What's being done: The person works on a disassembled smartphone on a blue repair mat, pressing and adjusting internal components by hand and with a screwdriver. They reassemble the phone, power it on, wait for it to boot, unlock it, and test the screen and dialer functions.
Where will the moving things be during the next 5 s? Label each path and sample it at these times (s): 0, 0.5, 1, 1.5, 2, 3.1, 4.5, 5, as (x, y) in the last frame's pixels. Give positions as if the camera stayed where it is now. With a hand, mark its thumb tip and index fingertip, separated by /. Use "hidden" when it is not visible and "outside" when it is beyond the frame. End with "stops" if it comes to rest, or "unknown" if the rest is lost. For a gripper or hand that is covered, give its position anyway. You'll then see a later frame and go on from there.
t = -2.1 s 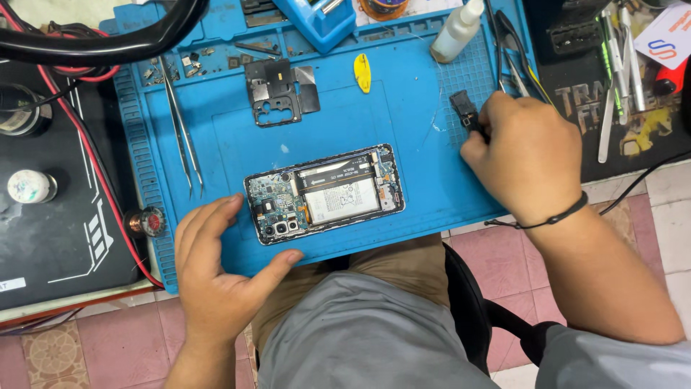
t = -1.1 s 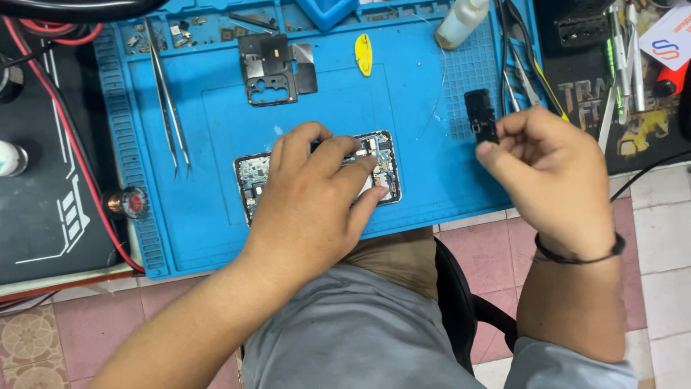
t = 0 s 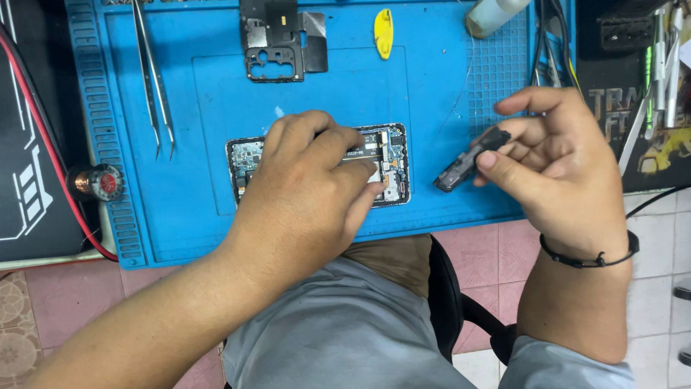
black phone speaker module: (471, 160) (432, 161) (438, 162) (434, 154) (402, 159) (395, 155) (418, 158) (425, 164)
left hand: (376, 192)/(367, 174) (375, 193)/(380, 157) (367, 170)/(366, 161) (372, 156)/(362, 148) (367, 157)/(355, 152) (366, 156)/(353, 156) (382, 157)/(360, 127) (370, 153)/(367, 159)
right hand: (490, 159)/(505, 115) (447, 153)/(445, 123) (450, 154)/(450, 120) (446, 148)/(448, 115) (418, 154)/(406, 123) (402, 151)/(395, 115) (426, 157)/(431, 125) (435, 157)/(444, 129)

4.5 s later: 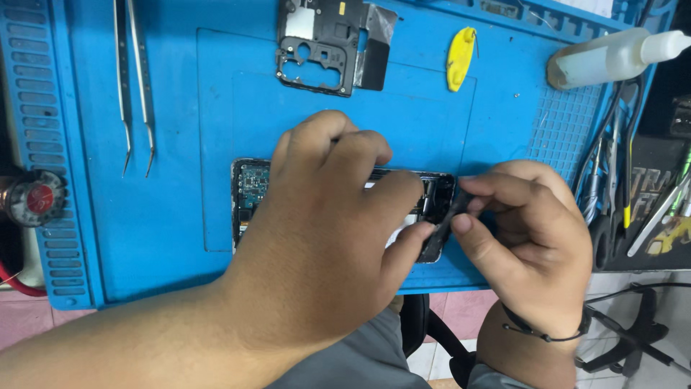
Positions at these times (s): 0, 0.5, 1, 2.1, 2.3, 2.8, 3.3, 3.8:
black phone speaker module: (447, 221) (451, 227) (461, 231) (459, 231) (459, 231) (456, 229) (440, 221) (437, 222)
left hand: (425, 238)/(408, 198) (411, 229)/(402, 232) (436, 220)/(418, 217) (448, 242)/(437, 204) (404, 235)/(399, 231) (428, 213)/(416, 214) (436, 204)/(421, 200) (429, 207)/(411, 200)
right hand: (456, 221)/(471, 190) (464, 222)/(483, 197) (475, 227)/(498, 203) unknown

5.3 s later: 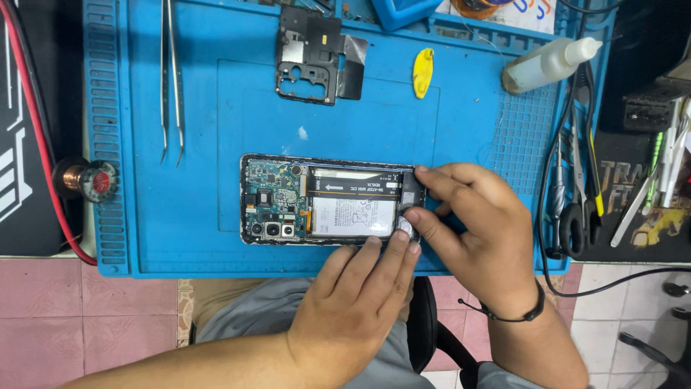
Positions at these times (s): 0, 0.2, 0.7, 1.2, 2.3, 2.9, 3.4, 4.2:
left hand: (391, 300)/(410, 247) (399, 290)/(408, 246) (409, 346)/(413, 300) (272, 255)/(219, 222) (266, 245)/(212, 217) (267, 243)/(204, 218) (268, 245)/(197, 217) (262, 245)/(222, 217)
right hand: (408, 212)/(420, 170) (411, 209)/(416, 171) (413, 207)/(412, 178) (347, 275)/(360, 199) (320, 257)/(303, 219) (322, 246)/(313, 223) (332, 246)/(313, 221) (329, 241)/(313, 223)

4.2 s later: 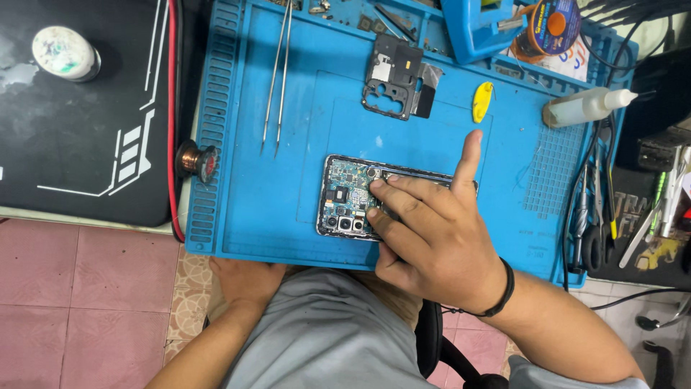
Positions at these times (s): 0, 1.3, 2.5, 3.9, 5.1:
gray precision screwdriver: (580, 214) (580, 214) (580, 214) (599, 190) (536, 176)
left hand: (290, 243)/(253, 213) (296, 242)/(242, 208) (298, 246)/(238, 212) (292, 243)/(246, 210) (332, 352)/(334, 331)
right hand: (388, 235)/(378, 217) (389, 239)/(380, 218) (484, 246)/(504, 252) (601, 204)/(610, 201) (546, 188)/(550, 177)

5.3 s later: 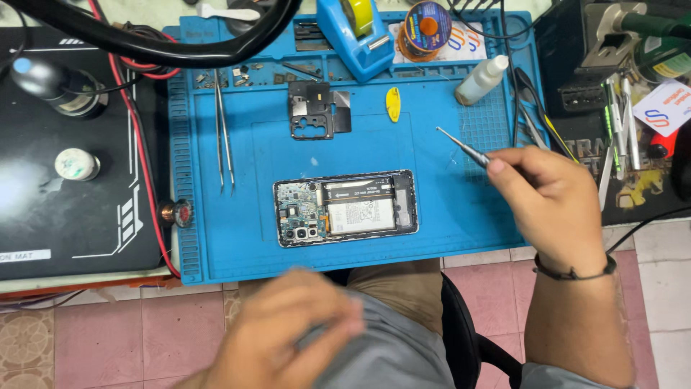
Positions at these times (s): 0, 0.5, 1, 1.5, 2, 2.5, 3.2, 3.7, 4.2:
gray precision screwdriver: (480, 160) (458, 229) (459, 284) (440, 292) (441, 286) (447, 279) (494, 202) (442, 203) (420, 202)
left hand: (355, 333)/(349, 311) (395, 218)/(361, 157) (362, 280)/(287, 177) (363, 297)/(271, 179) (365, 293)/(300, 191) (373, 290)/(337, 211) (403, 271)/(406, 225) (393, 287)/(407, 232) (391, 285)/(406, 232)
right hand: (492, 168)/(488, 163) (466, 237)/(457, 223) (469, 292)/(456, 269) (452, 302)/(439, 277) (451, 292)/(440, 271) (453, 289)/(445, 261) (525, 220)/(522, 200) (464, 213)/(463, 201) (448, 215)/(455, 204)

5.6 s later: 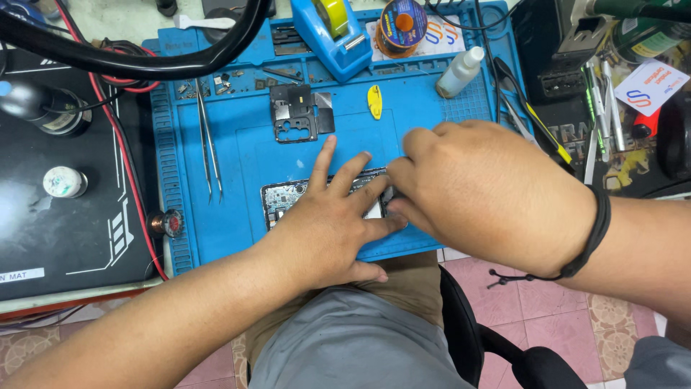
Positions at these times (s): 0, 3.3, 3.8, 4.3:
left hand: (380, 282)/(399, 226) (258, 383)/outside outside unknown

